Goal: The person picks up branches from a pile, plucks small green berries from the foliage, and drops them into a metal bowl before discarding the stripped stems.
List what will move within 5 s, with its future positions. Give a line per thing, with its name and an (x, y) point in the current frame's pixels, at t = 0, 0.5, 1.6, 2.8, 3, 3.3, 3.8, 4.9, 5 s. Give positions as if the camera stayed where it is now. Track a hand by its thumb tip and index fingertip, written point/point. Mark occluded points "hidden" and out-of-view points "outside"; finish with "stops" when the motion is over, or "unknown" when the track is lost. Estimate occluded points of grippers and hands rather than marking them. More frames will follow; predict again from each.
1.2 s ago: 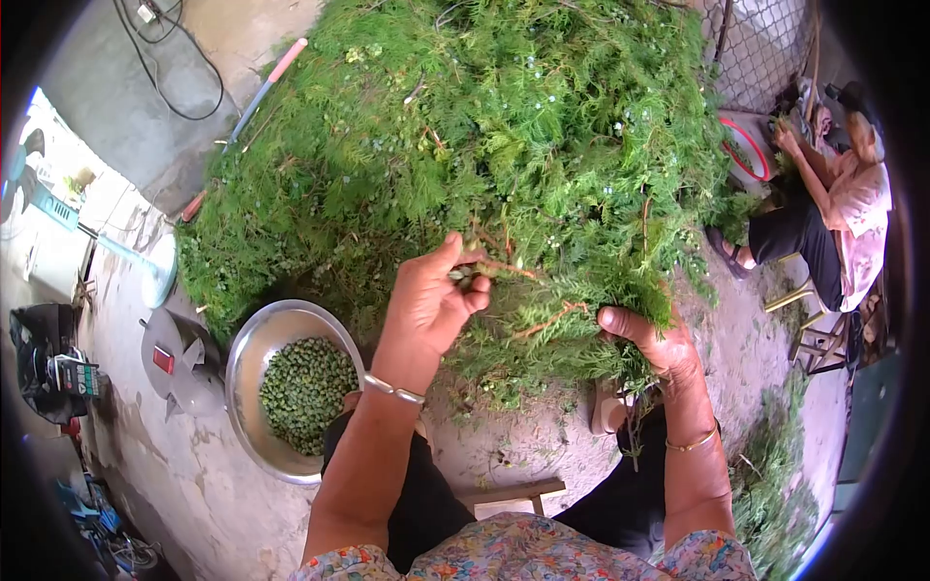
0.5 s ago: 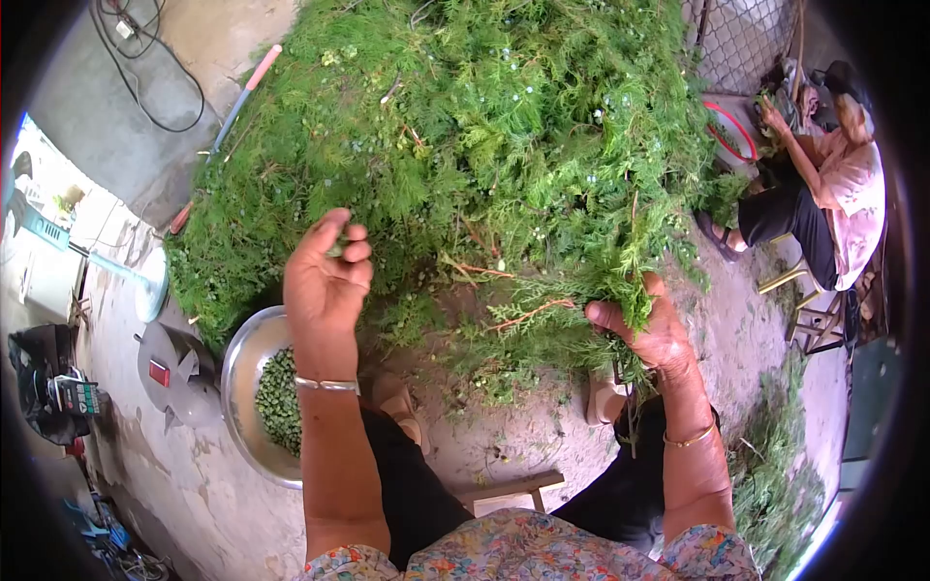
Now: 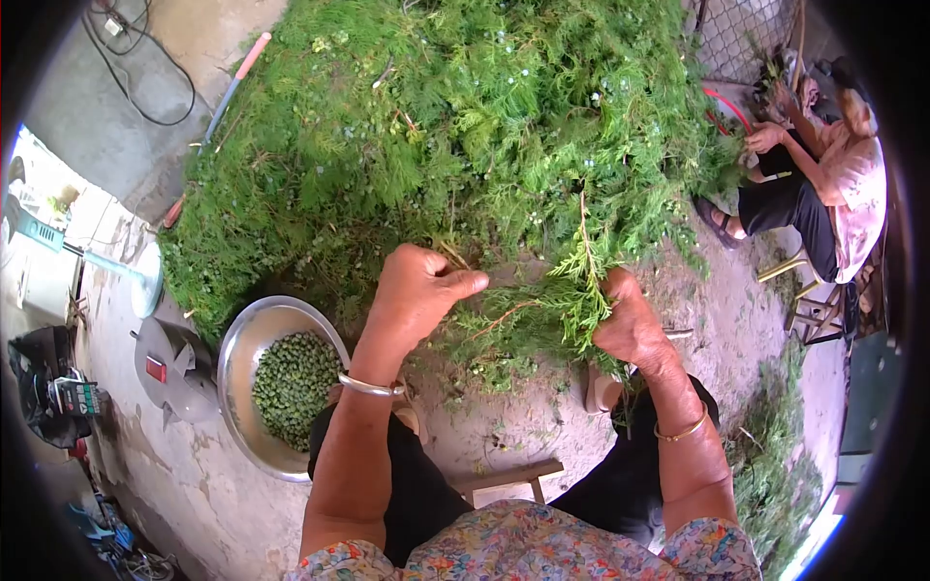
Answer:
leafy cypress branch: (581, 298) (585, 298) (627, 249) (639, 262) (616, 261) (632, 254) (552, 302) (580, 271) (582, 266)
sprig with pale berry cluster: hidden hidden hidden (452, 247) (439, 226) (390, 222) (456, 234) hidden hidden
left hand: (473, 277)/(455, 293) (484, 270)/(474, 283) (261, 286)/(268, 288) (514, 257)/(507, 245) (496, 239)/(487, 231) (451, 227)/(448, 229) (511, 264)/(511, 260) (523, 301)/(520, 288) (538, 311)/(538, 300)
right hand: (583, 314)/(588, 300) (581, 313)/(596, 291) (631, 217)/(625, 213) (655, 211)/(637, 223) (630, 218)/(617, 227) (642, 216)/(640, 215) (561, 318)/(567, 307) (545, 284)/(553, 271) (545, 279)/(550, 268)

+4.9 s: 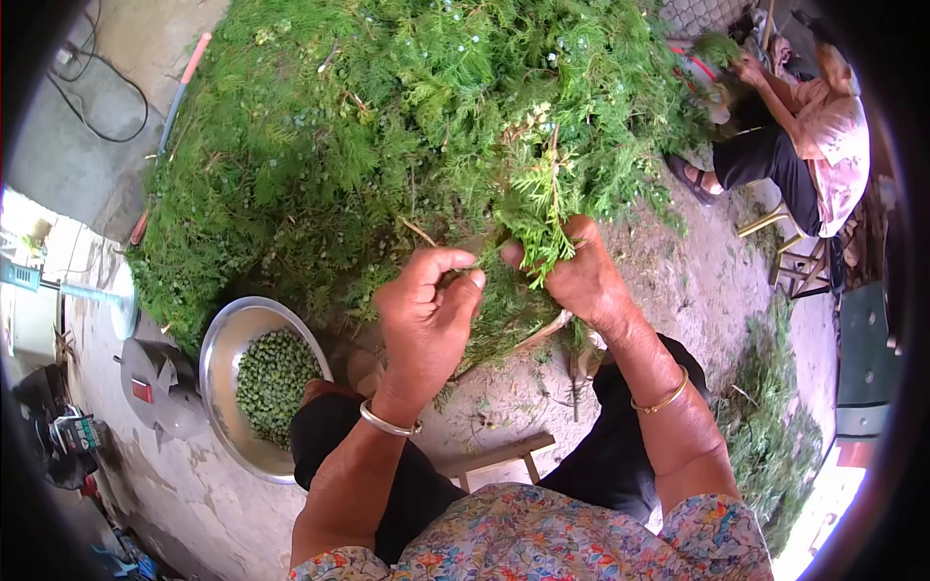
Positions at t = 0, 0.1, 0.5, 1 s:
left hand: (479, 279)/(473, 264) (497, 288)/(495, 275) (501, 295)/(498, 287) (412, 246)/(447, 235)
right hand: (502, 257)/(511, 242) (501, 252)/(507, 238) (512, 263)/(520, 254) (523, 243)/(530, 234)

